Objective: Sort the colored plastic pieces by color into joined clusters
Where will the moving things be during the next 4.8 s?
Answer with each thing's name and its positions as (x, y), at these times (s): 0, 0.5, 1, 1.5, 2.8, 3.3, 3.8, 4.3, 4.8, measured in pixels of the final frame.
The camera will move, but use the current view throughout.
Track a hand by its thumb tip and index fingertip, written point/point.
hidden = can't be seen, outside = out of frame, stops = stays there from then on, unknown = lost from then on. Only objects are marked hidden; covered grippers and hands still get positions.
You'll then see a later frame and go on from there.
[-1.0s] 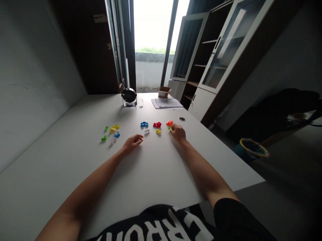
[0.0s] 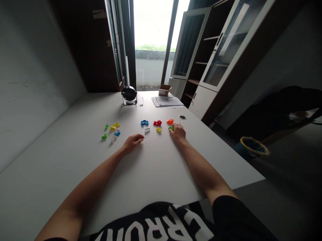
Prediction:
yellow plastic piece: (113, 129) (113, 129) (113, 129) hidden (134, 134) (143, 138) (143, 137) (143, 137) (157, 130)
left hand: (142, 140)/(144, 139) (142, 140)/(144, 139) (142, 141)/(144, 140) (120, 131)/(121, 129) (135, 135)/(135, 129) (143, 140)/(146, 136) stops
right hand: (171, 129)/(173, 126) (170, 129)/(170, 127) (171, 129)/(170, 127) (171, 128)/(171, 126) (147, 139)/(146, 140) (145, 139)/(145, 139) (145, 140)/(146, 138) (147, 139)/(147, 139) (158, 130)/(159, 130)

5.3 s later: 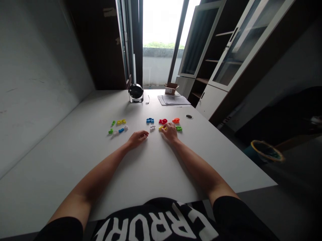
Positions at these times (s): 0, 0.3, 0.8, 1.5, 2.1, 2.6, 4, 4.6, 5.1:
white plastic piece: (126, 128) (126, 128) (126, 128) (126, 128) (126, 128) (126, 128) (126, 128) (132, 129) (136, 130)
left hand: (147, 137)/(149, 135) (147, 137)/(149, 135) (147, 137)/(149, 136) (147, 137)/(149, 136) (147, 137)/(149, 136) (147, 137)/(149, 136) (141, 135)/(144, 134) (132, 131)/(133, 127) (135, 133)/(137, 129)

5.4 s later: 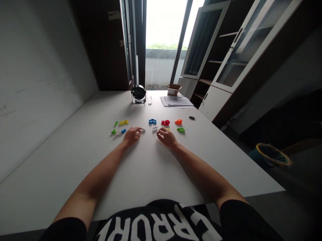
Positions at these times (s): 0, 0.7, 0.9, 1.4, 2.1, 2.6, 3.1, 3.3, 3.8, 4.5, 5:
right hand: (159, 135)/(158, 136) (150, 139)/(150, 139) (146, 140)/(147, 135) (147, 138)/(146, 133) (146, 136)/(146, 133) (146, 136)/(146, 132) (146, 135)/(147, 132) (146, 134)/(146, 132) (148, 135)/(146, 132) (149, 135)/(146, 132) (151, 130)/(149, 129)

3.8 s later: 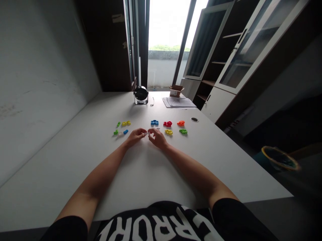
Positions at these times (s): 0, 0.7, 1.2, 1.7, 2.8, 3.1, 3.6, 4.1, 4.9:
blue plastic piece: (126, 132) (126, 132) (126, 132) (126, 132) (126, 132) (129, 132) (135, 132) (146, 135) (146, 136)
left hand: (147, 135)/(147, 132) (147, 136)/(148, 135) (146, 136)/(146, 136) (149, 130)/(146, 131) (148, 132)/(149, 130) (133, 130)/(134, 127) (135, 134)/(138, 130) (144, 136)/(146, 135) (145, 134)/(146, 134)
right hand: (150, 136)/(148, 133) (151, 136)/(148, 133) (154, 131)/(151, 130) (157, 132)/(156, 127) (156, 131)/(155, 127) (155, 131)/(153, 129) (151, 134)/(149, 134) (148, 135)/(149, 136) (147, 136)/(148, 135)

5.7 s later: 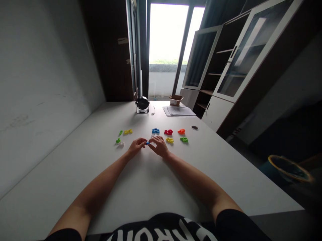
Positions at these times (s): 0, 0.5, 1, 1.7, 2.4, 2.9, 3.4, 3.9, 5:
blue plastic piece: (147, 143) (147, 143) (147, 143) (156, 130) stops
green plastic piece: (118, 141) (118, 141) (118, 141) (118, 141) (118, 141) (118, 141) (118, 141) (118, 141) (130, 138)
left hand: (147, 142)/(148, 141) (147, 144)/(147, 140) (145, 143)/(146, 141) (146, 144)/(148, 144) (146, 145)/(148, 145) (146, 145)/(148, 145) (146, 144)/(148, 145) (147, 145)/(148, 145) (131, 141)/(133, 137)
right hand: (148, 144)/(149, 143) (149, 144)/(149, 143) (148, 144)/(147, 142) (157, 129)/(156, 128) (157, 130)/(156, 129) (157, 130)/(156, 129) (157, 130)/(156, 129) (157, 129)/(156, 129) (148, 147)/(146, 148)

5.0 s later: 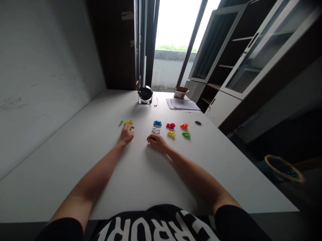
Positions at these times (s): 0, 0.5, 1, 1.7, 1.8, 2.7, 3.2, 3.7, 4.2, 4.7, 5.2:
green plastic piece: (131, 130) (134, 132) (138, 136) (143, 134) (144, 134) (151, 136) stops
left hand: (132, 132)/(134, 129) (134, 133)/(136, 129) (137, 133)/(139, 132) (140, 135)/(142, 133) (141, 135)/(143, 133) (148, 138)/(150, 135) (145, 133)/(146, 136) (147, 136)/(148, 136) (147, 137)/(147, 135) stops
right hand: (150, 141)/(147, 141) (150, 142)/(147, 143) (150, 142)/(148, 142) (152, 140)/(150, 140) (152, 139)/(150, 139) (151, 139)/(151, 138) (150, 140)/(148, 138) (151, 139)/(148, 138) (154, 137)/(150, 135) stops

